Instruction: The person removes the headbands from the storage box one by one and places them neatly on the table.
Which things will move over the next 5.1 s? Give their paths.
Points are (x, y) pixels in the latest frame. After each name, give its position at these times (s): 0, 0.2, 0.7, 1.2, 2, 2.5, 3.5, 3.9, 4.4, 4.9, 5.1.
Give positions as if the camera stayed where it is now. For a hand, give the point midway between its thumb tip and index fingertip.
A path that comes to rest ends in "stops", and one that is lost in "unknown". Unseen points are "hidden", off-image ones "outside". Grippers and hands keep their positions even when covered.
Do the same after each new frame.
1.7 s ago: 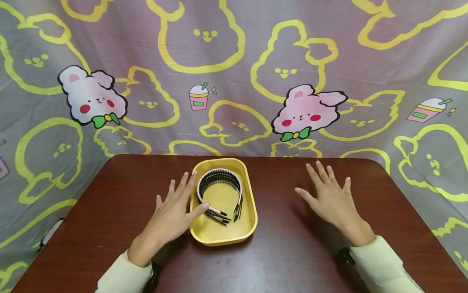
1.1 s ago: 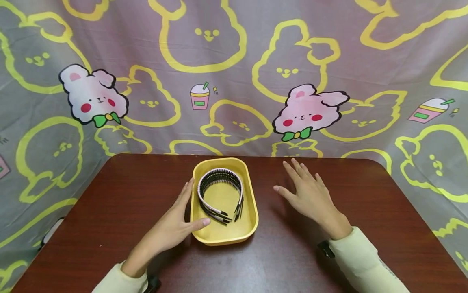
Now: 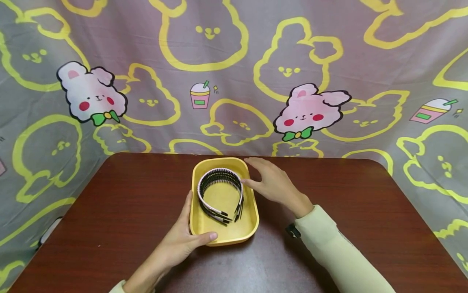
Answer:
pale pink toothed headband: (221, 191) (221, 191) (221, 191) (221, 191) (221, 191) (220, 191) (220, 191) (221, 189) (224, 187) (232, 179) (239, 175)
right hand: (243, 170) (237, 171) (227, 169) (222, 169) (220, 170) (220, 169) (220, 169) (220, 167) (226, 165) (234, 158) (240, 154)

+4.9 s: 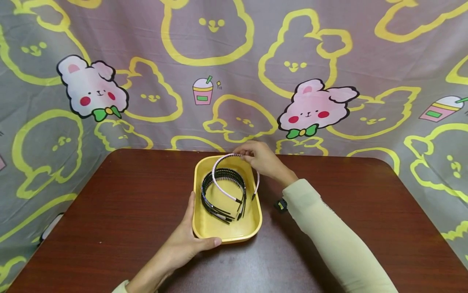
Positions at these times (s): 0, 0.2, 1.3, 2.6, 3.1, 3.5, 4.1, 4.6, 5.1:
pale pink toothed headband: (235, 177) (242, 173) (270, 169) (280, 171) (280, 174) (279, 174) (277, 174) stops
right hand: (237, 155) (243, 152) (274, 149) (284, 153) (284, 156) (283, 156) stops

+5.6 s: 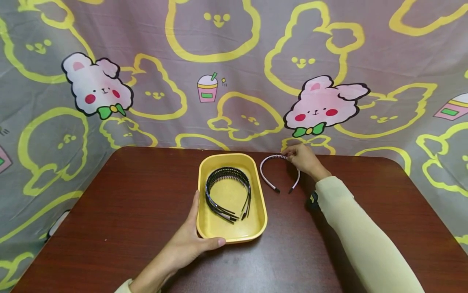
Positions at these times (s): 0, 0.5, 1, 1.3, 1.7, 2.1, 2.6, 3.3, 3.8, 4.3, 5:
right hand: (286, 155) (286, 153) (286, 154) (283, 155) (277, 157) (266, 161) (250, 165) (234, 168) (230, 168) (225, 168) (223, 169)

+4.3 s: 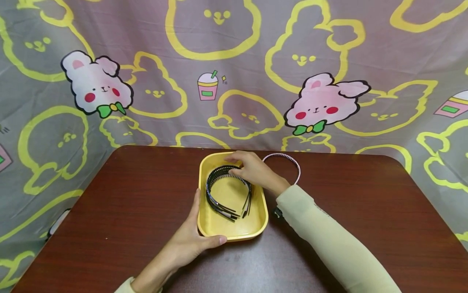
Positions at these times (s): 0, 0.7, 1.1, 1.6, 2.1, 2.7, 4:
black headband with blue decoration: (229, 190) (229, 190) (229, 190) (229, 190) (228, 189) (229, 188) (234, 181)
right hand: (226, 166) (224, 168) (225, 167) (227, 167) (228, 166) (229, 166) (237, 156)

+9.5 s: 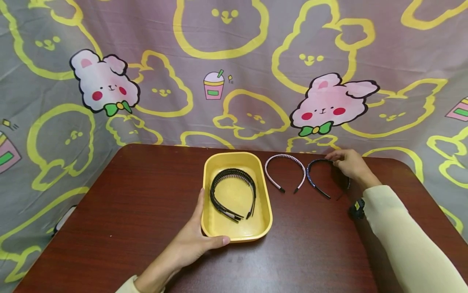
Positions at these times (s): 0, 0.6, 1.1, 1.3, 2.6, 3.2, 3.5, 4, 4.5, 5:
right hand: (332, 161) (332, 160) (334, 157) (333, 156) (305, 160) (281, 162) (267, 164) (251, 163) (237, 163) (231, 164)

